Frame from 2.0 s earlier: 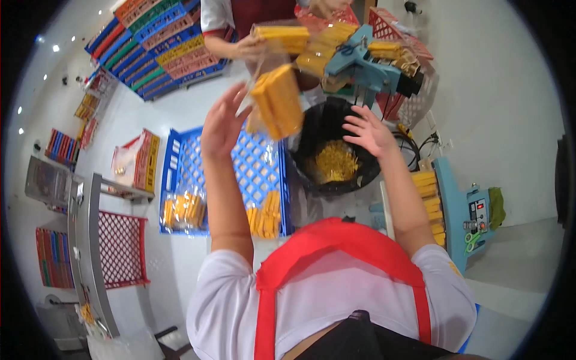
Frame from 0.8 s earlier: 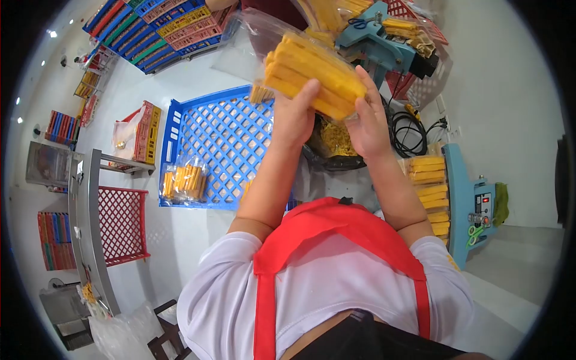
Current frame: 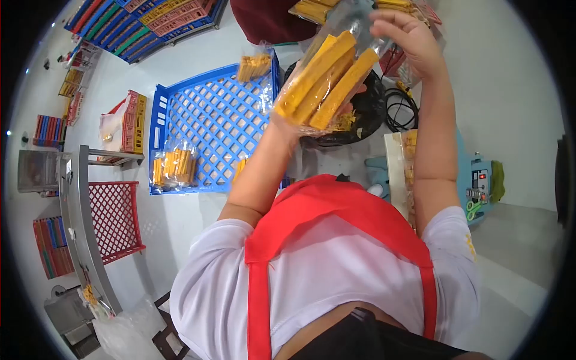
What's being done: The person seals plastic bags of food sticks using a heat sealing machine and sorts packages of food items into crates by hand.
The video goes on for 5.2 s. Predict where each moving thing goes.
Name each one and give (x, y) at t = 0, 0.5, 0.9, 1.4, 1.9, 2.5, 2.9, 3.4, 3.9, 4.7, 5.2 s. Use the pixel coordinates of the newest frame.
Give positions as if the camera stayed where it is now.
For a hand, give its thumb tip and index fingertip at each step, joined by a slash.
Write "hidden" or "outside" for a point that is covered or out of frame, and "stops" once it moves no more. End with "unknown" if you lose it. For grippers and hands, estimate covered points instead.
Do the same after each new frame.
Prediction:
clear bag of yellow food sticks: (328, 79) (285, 54) (282, 67) (278, 69) (295, 78) (285, 65) (327, 69) (350, 59) (324, 48) (334, 52) (325, 53)
left hand: (307, 67)/(342, 58) (214, 82)/(255, 43) (244, 75)/(264, 53) (235, 78)/(256, 54) (259, 85)/(285, 60) (257, 72)/(283, 51) (287, 82)/(309, 90) (351, 87)/(318, 30) (342, 81)/(295, 32) (315, 50)/(309, 26) (323, 66)/(296, 19)
right hand: (387, 19)/(382, 7) (373, 64)/(363, 56) (328, 92)/(325, 59) (360, 96)/(352, 74) (333, 110)/(331, 83) (338, 90)/(335, 67) (338, 43)/(340, 40) (341, 29)/(347, 31) (417, 36)/(404, 28) (380, 70)/(339, 63) (374, 75)/(335, 69)

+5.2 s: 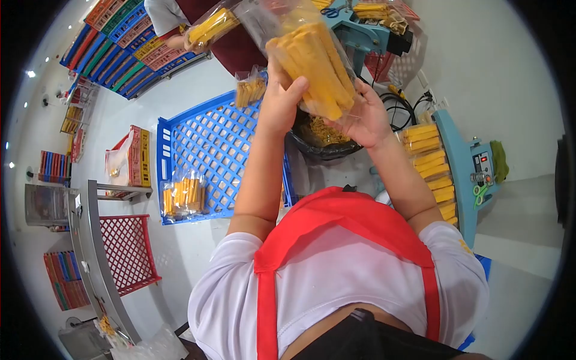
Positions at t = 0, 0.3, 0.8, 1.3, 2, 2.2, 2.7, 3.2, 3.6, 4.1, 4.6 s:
clear bag of yellow food sticks: (312, 68) (341, 90) (322, 60) (356, 115) (324, 102) (322, 101) (335, 110) (323, 120) (318, 145) (235, 163) (253, 179)
left hand: (312, 79)/(282, 41) (355, 115)/(277, 58) (336, 96)/(276, 43) (364, 142)/(258, 67) (348, 138)/(293, 65) (341, 130)/(288, 73) (318, 98)/(346, 95) (298, 106)/(323, 99) (311, 154)/(301, 134) (224, 165)/(223, 156) (245, 189)/(246, 186)
right hand: (359, 81)/(324, 82) (363, 81)/(343, 63) (376, 79)/(344, 67) (366, 93)/(347, 73) (354, 92)/(345, 72) (351, 101)/(342, 74) (324, 72)/(307, 85) (316, 80)/(296, 91) (320, 124)/(315, 129) (254, 147)/(251, 146) (304, 185)/(302, 185)

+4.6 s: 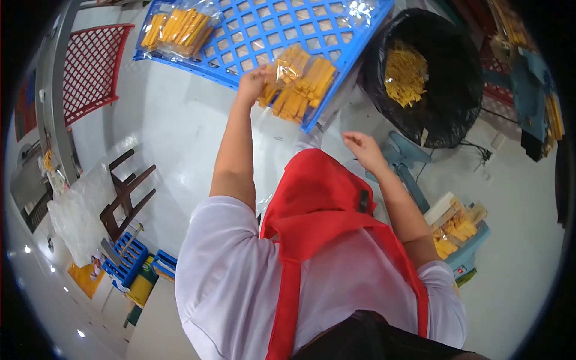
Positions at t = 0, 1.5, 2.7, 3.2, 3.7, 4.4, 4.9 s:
clear bag of yellow food sticks: (186, 28) outside (479, 261) (467, 215) (490, 282) (488, 238) (518, 212)
left hand: (268, 74)/(272, 70) (156, 7)/(166, 8) (446, 297)/(529, 262) (445, 273)/(505, 224) (472, 299)/(517, 299) (487, 250)/(488, 240) (511, 230)/(514, 216)
right hand: (346, 141)/(343, 136) (361, 138)/(358, 132) (491, 267)/(500, 237) (483, 215)/(476, 200) (492, 290)/(501, 271) (489, 273)/(495, 263) (462, 277)/(464, 280)

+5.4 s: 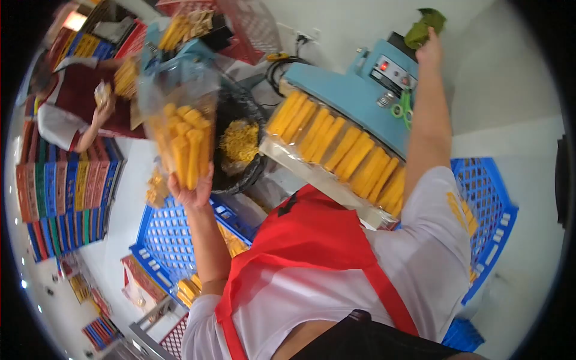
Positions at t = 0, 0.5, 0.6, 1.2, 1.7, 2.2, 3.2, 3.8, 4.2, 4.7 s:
clear bag of yellow food sticks: (183, 139) (160, 153) (156, 162) (160, 203) (139, 211) (139, 219) (178, 175) (155, 144) (156, 148) (133, 192)
green cloth: (424, 28) (328, 3) (294, 34) (189, 180) (162, 115) (103, 227) (113, 177) (404, 42) (394, 55) (394, 55)
left hand: (167, 180)/(177, 150) (146, 199)/(149, 162) (143, 205)/(143, 170) (147, 232)/(136, 195) (136, 241)/(137, 214) (130, 246)/(133, 214) (162, 202)/(174, 177) (144, 187)/(152, 153) (149, 191)/(153, 151) (169, 214)/(114, 208)
right hand: (431, 28)/(429, 27) (359, 9)/outside (326, 26)/(291, 19) (191, 173)/(181, 167) (180, 95)/(173, 76) (124, 214)/(111, 206) (146, 138)/(142, 108) (396, 50)/(408, 51) (244, 89)/(237, 60) (154, 212)/(134, 191)

